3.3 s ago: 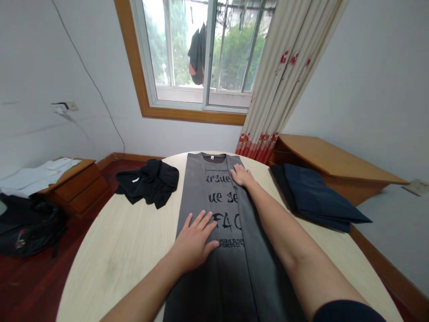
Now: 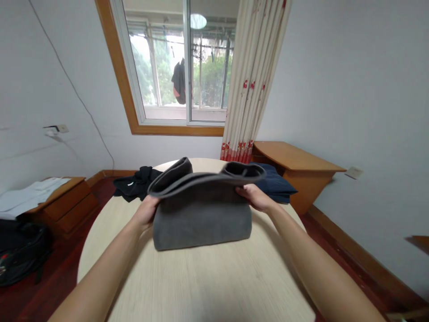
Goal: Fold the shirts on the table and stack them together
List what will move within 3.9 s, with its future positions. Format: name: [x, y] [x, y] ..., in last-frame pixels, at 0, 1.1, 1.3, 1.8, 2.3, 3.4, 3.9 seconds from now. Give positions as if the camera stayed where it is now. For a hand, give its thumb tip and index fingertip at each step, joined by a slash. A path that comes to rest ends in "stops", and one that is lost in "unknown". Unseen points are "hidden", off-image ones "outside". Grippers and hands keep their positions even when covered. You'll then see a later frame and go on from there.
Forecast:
gray T-shirt: [202, 207] [200, 211] [200, 211] [202, 214] [201, 213] [201, 198] [201, 198]
left hand: [172, 194]/[171, 202] [172, 186]/[172, 187] [173, 191]/[171, 189] [180, 183]/[175, 185] [179, 175]/[177, 175] [205, 218]/[206, 206] [194, 219]/[194, 206]
right hand: [233, 193]/[234, 200] [232, 193]/[233, 197] [230, 198]/[233, 197] [220, 186]/[224, 188] [221, 178]/[222, 173] [203, 210]/[202, 196] [212, 208]/[213, 197]

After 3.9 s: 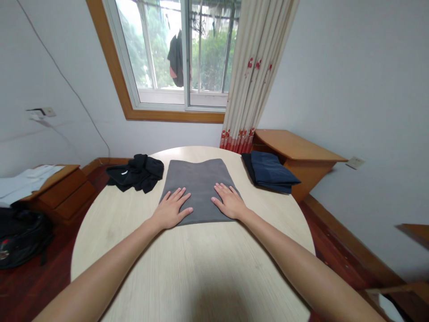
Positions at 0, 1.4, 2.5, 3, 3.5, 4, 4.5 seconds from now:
gray T-shirt: [200, 189] [203, 196] stops
left hand: [192, 209]/[192, 195] [163, 189]/[167, 193] [168, 220]/[169, 193] [165, 219]/[169, 201] [200, 213]/[200, 200] [178, 195]/[171, 185] [193, 226]/[189, 196]
right hand: [212, 198]/[213, 187] [246, 181]/[241, 186] [238, 202]/[236, 189] [242, 205]/[238, 186] [206, 203]/[206, 190] [220, 190]/[223, 182] [224, 188]/[226, 182]

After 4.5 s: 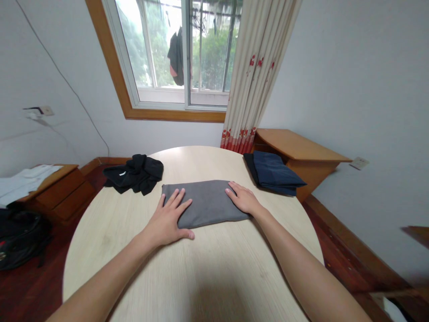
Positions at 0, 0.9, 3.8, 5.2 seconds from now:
gray T-shirt: [204, 202] [199, 214] hidden [279, 173]
left hand: [194, 231]/[190, 199] [170, 195]/[162, 188] [192, 207]/[196, 208] [147, 187]/[140, 181]
right hand: [226, 190]/[228, 184] [223, 208]/[226, 209] unknown

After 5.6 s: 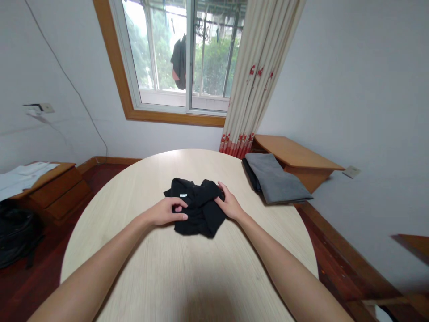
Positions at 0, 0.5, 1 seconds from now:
left hand: [186, 214]/[186, 208] [177, 221]/[182, 205] [150, 183]/[151, 180]
right hand: [213, 196]/[214, 183] [215, 196]/[212, 194] [246, 177]/[244, 183]

